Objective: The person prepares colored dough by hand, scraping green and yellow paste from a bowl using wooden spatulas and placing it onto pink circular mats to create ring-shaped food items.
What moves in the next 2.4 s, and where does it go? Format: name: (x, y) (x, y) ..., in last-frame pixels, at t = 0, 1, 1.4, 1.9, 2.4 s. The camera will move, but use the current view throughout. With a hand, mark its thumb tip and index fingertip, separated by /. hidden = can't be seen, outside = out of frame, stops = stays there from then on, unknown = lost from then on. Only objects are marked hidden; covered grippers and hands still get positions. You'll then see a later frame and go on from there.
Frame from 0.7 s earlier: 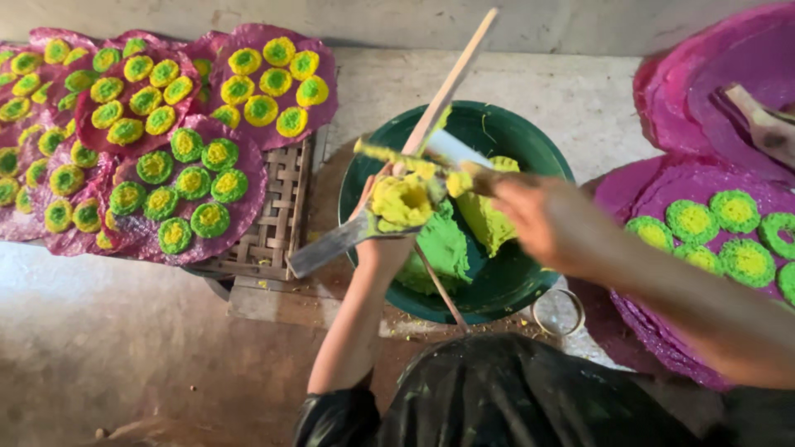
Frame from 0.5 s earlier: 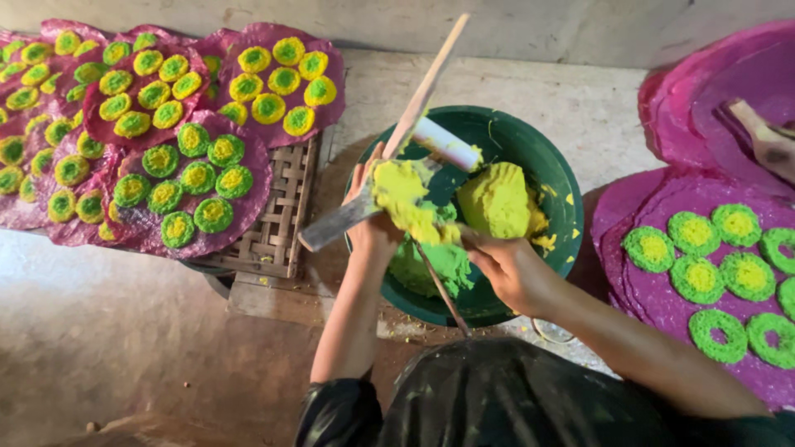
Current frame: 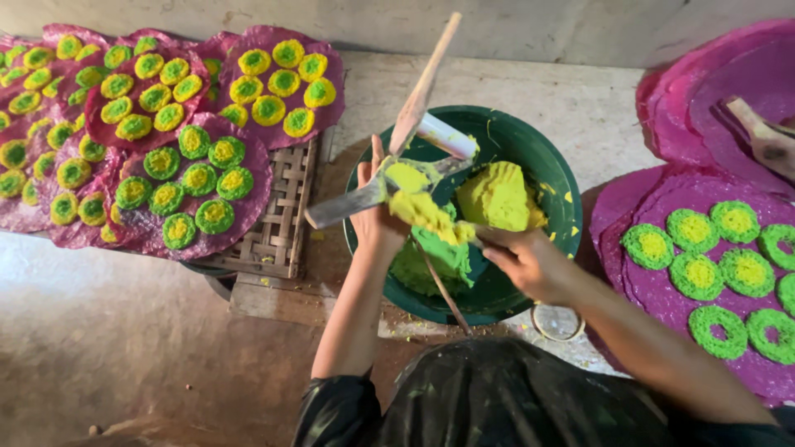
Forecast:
dough press barrel with gray handles: (388, 189) (422, 196) (523, 258) (684, 289) outside
white plunger with wooden handle: (416, 122) (416, 122) (773, 214) outside outside
wooden spatula with yellow paste: (472, 233) (536, 194) (558, 180) stops
scoop of yellow dough: (409, 190) (417, 190) (525, 255) hidden hidden
left hand: (420, 191)/(375, 135) (443, 223)/(447, 201) (557, 288)/(566, 244) (734, 317)/(743, 294) outside
right hand: (489, 248)/(479, 225) (530, 186)/(527, 168) (723, 219)/(740, 137) outside outside

